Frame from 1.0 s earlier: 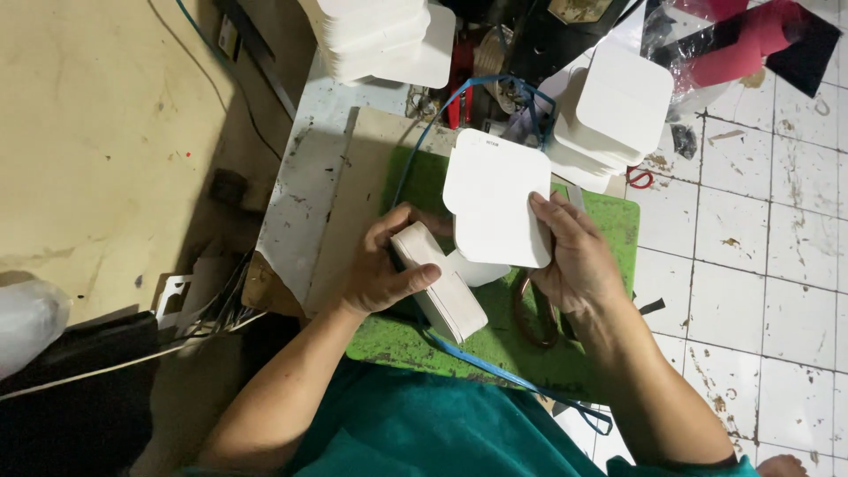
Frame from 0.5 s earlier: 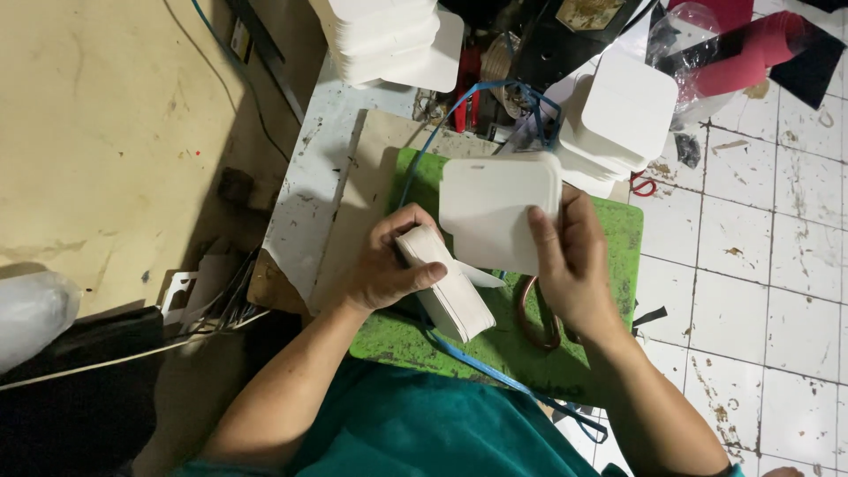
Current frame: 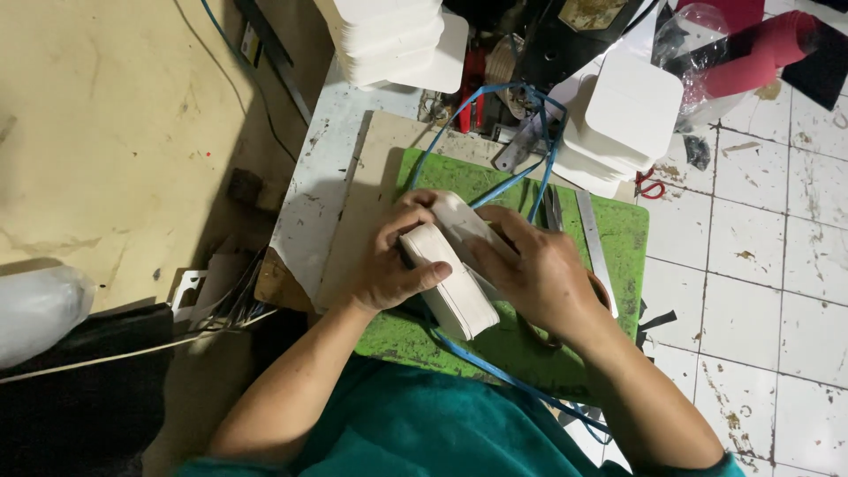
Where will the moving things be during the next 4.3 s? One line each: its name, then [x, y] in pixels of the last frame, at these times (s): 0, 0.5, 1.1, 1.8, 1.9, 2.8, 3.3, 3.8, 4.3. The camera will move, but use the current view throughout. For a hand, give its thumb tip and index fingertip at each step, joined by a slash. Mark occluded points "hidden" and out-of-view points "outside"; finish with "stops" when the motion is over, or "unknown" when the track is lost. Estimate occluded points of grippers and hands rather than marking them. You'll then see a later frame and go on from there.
thin stack of white rounded cards: [474, 238] [477, 243] [478, 244] [481, 246] [481, 246] [471, 261] stops
left hand: [456, 270]/[434, 236] [453, 272]/[436, 237] [455, 272]/[438, 239] [453, 271]/[435, 240] [453, 271]/[436, 240] [452, 257]/[450, 214] [448, 243]/[465, 220] [444, 237]/[458, 220] [441, 237]/[456, 218]
right hand: [476, 249]/[475, 214] [492, 256]/[499, 262] [484, 268]/[495, 271] [489, 288]/[517, 249] [487, 290]/[532, 249] [439, 314]/[492, 272] [482, 290]/[489, 281] [486, 316]/[508, 291] [487, 311]/[480, 282]

